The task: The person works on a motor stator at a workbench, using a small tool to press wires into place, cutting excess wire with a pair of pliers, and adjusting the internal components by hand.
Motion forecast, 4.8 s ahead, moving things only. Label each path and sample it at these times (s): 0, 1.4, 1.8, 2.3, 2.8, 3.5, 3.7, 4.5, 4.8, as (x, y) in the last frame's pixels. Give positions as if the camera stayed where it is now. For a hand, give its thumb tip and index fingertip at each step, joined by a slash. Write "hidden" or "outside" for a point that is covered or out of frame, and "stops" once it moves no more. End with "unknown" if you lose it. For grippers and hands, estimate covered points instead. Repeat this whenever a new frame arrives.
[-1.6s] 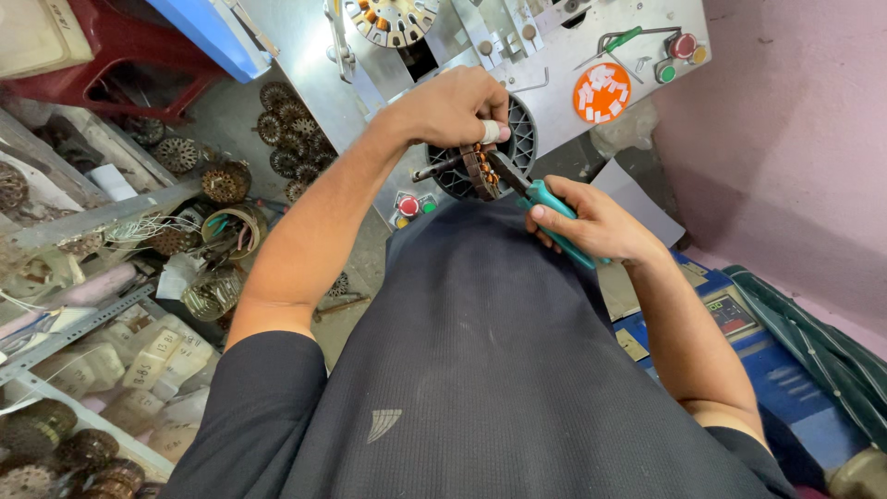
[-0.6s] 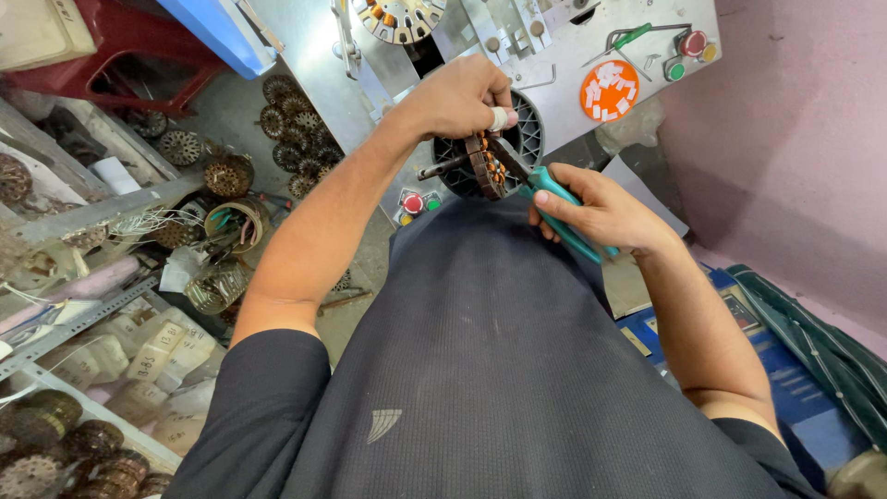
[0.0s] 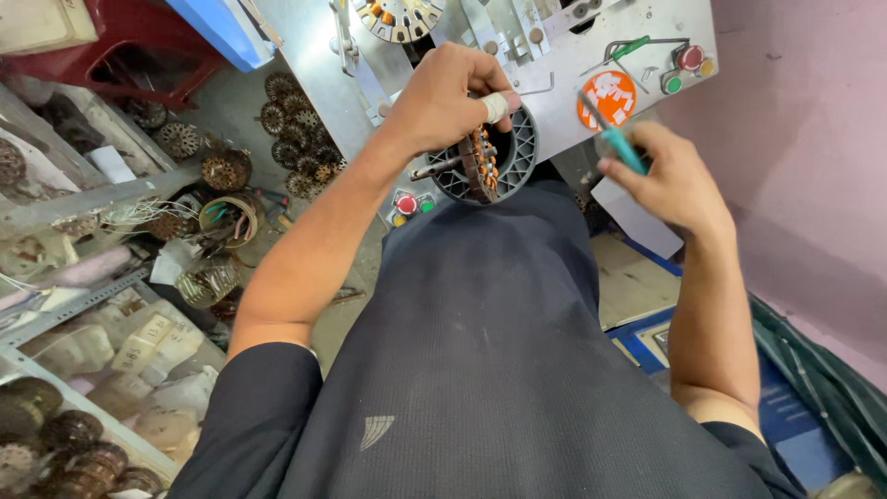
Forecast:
copper-wound motor stator with shaft: (478, 162) (437, 190) stops
teal-handled pliers: (615, 140) (663, 50) stops
left hand: (513, 101)/(509, 104) (545, 233)/(537, 227) (524, 228)/(517, 221) (487, 247)/(488, 237) (477, 245)/(475, 237) (484, 231)/(477, 213) (490, 245)/(488, 238) (501, 237)/(483, 221) (483, 234)/(486, 220)
right hand: (607, 168)/(625, 159) (566, 209)/(552, 212) (558, 209)/(555, 206) (515, 230)/(511, 227) (500, 218)/(501, 215) (504, 206)/(504, 200) (511, 227)/(503, 213) (517, 218)/(513, 214) (517, 197)/(516, 195)

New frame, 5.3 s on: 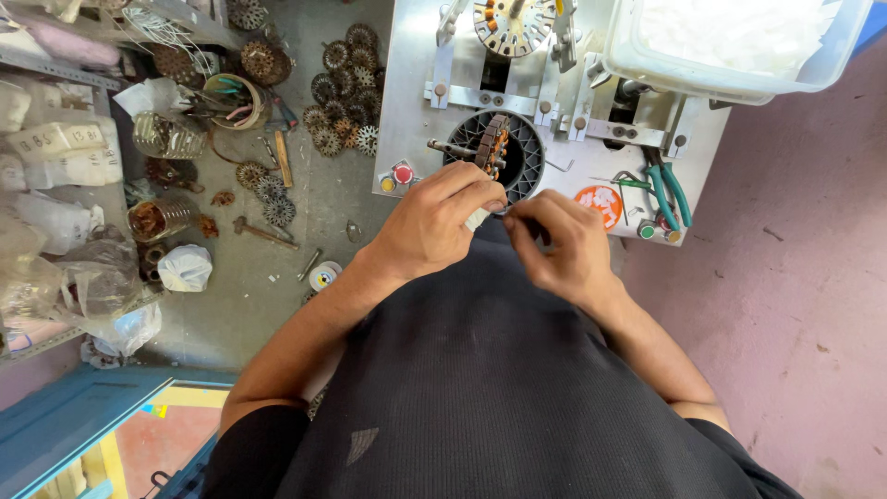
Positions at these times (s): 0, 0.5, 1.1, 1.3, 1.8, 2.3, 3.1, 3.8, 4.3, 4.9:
copper-wound motor stator with shaft: (492, 147) (492, 147) (492, 147) (492, 147) (481, 177) (487, 196) (486, 203) stops
left hand: (481, 206)/(494, 196) (474, 205)/(490, 195) (467, 206)/(488, 192) (471, 206)/(490, 192) (455, 171)/(462, 152) (462, 197)/(473, 168) (367, 384)/(360, 397) (353, 409)/(345, 407) (348, 417)/(338, 409) (377, 275)/(369, 243)
right hand: (514, 214)/(518, 208) (514, 203)/(517, 197) (513, 199)/(516, 196) (509, 209)/(513, 204) (666, 91)/(671, 89) unknown

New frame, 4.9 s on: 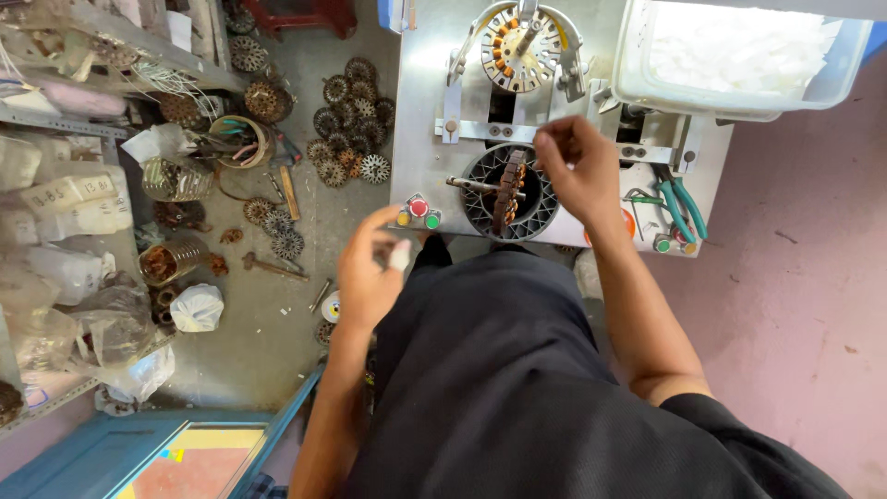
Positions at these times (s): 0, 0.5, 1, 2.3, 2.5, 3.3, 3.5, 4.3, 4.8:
copper-wound motor stator with shaft: (509, 193) (520, 184) (538, 204) (520, 173) (522, 172) (513, 132) stops
small white insulation piece: hidden hidden hidden hidden hidden (544, 198) (522, 196) (500, 180) (512, 170)
left hand: (403, 250)/(395, 218) (495, 182)/(502, 164) (502, 185)/(507, 179) (547, 212)/(546, 123) (546, 216)/(545, 126) (536, 199)/(540, 183) (510, 194)/(519, 184) (489, 180)/(494, 167) (491, 173)/(502, 143)
right hand: (531, 142)/(542, 129) (496, 212)/(532, 170) (526, 242)/(551, 190) (615, 214)/(618, 210) (615, 215)/(619, 209) (554, 205)/(562, 197) (531, 202)/(536, 191) (508, 189)/(511, 177) (516, 176)/(522, 164)

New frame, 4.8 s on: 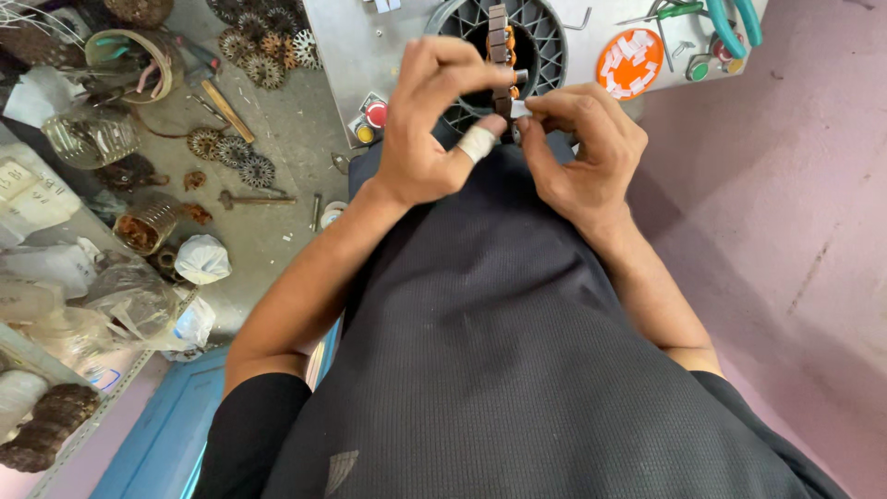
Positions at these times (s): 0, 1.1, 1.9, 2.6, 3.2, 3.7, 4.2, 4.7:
copper-wound motor stator with shaft: (502, 58) (503, 90) (496, 100) (497, 105) (489, 106) (480, 107) (487, 98) (506, 96)
left hand: (490, 122)/(496, 80) (481, 111)/(514, 71) (476, 100)/(507, 73) (479, 117)/(507, 71) (485, 118)/(509, 65) (476, 113)/(499, 68) (484, 139)/(495, 49) (520, 150)/(528, 20)
right hand: (527, 114)/(533, 101) (523, 111)/(528, 108) (521, 112)/(521, 108) (518, 107)/(526, 96) (510, 98)/(523, 80) (511, 98)/(527, 78) (581, 63)/(592, 40) (670, 23)/(659, 3)

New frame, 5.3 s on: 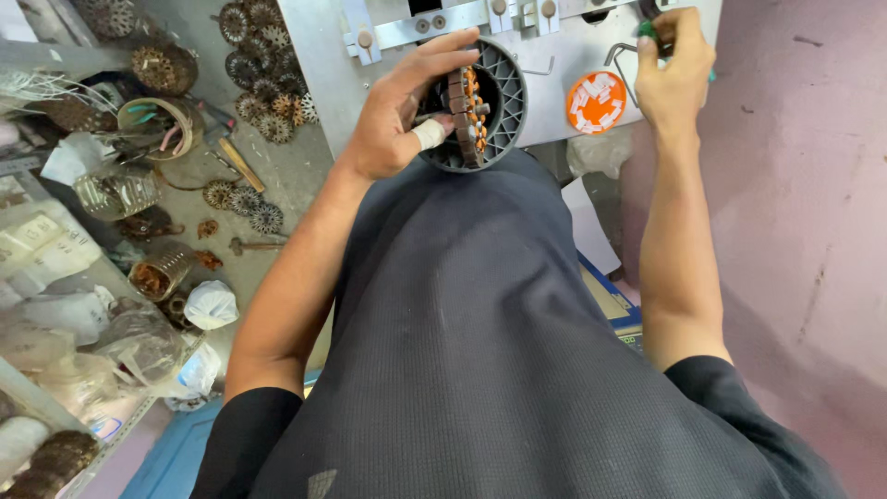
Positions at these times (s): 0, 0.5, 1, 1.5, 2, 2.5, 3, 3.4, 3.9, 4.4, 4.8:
copper-wound motor stator with shaft: (467, 114) (471, 119) (462, 117) (460, 122) (461, 124) (461, 121) (462, 118) (462, 116) (471, 112) (451, 83) (451, 83)
small green screwdriver: (647, 32) (569, 122) (506, 155) (516, 143) (512, 123) (534, 89) (522, 121) (549, 123) (579, 126) (604, 128) (533, 163)
small white insulation piece: hidden hidden hidden hidden hidden hidden hidden hidden (595, 100) (550, 112) (476, 131)
left hand: (441, 128)/(470, 62) (457, 130)/(471, 93) (452, 123)/(463, 86) (449, 129)/(460, 93) (453, 135)/(462, 98) (444, 121)/(466, 92) (447, 119)/(466, 86) (431, 120)/(464, 70) (438, 117)/(471, 68) (492, 135)/(492, 103) (467, 141)/(459, 127)
right hand: (637, 44)/(650, 29) (558, 118)/(573, 105) (493, 146)/(509, 138) (503, 142)/(520, 138) (497, 123)/(513, 124) (516, 85)/(524, 80) (527, 113)/(544, 113) (609, 94)/(607, 84) (583, 108)/(590, 97) (568, 108)/(571, 102) (488, 137)/(492, 127)

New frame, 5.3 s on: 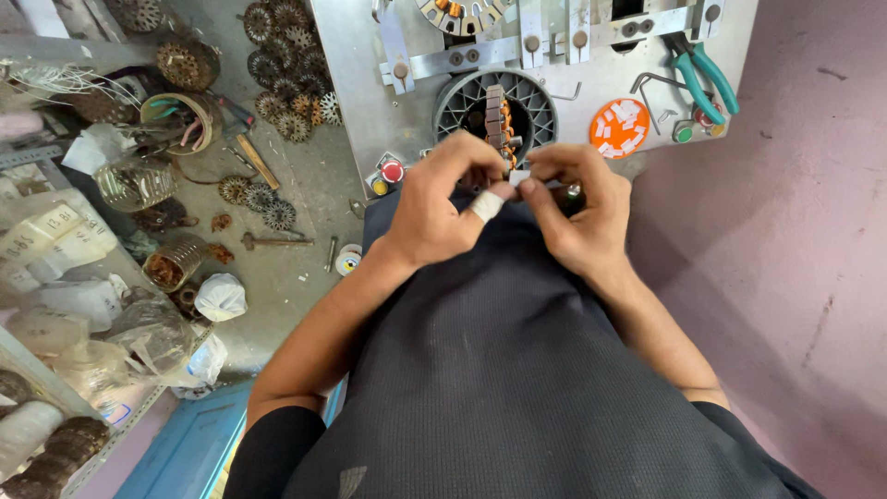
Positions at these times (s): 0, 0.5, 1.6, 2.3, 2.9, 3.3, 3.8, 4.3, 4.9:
copper-wound motor stator with shaft: (499, 125) (503, 154) (498, 159) (495, 157) (495, 157) (487, 151) (492, 153) stops
small green screwdriver: (572, 193) (558, 184) (566, 149) (567, 131) (557, 141) (585, 131) (564, 158) (595, 157) (533, 197)
small white insulation piece: (518, 176) (515, 154) (510, 163) hidden hidden hidden hidden hidden hidden
left hand: (497, 187)/(495, 165) (487, 167)/(508, 121) (481, 167)/(505, 127) (482, 167)/(503, 121) (475, 160)/(505, 116) (468, 162)/(490, 108) (469, 161)/(494, 112) (521, 206)/(507, 85) (473, 165)/(504, 117)
right hand: (530, 178)/(538, 165) (522, 161)/(526, 150) (519, 166)/(517, 149) (517, 159)/(522, 138) (526, 156)/(538, 121) (582, 122)/(616, 98) (535, 153)/(590, 144) (570, 160)/(621, 144) (523, 185)/(552, 207)

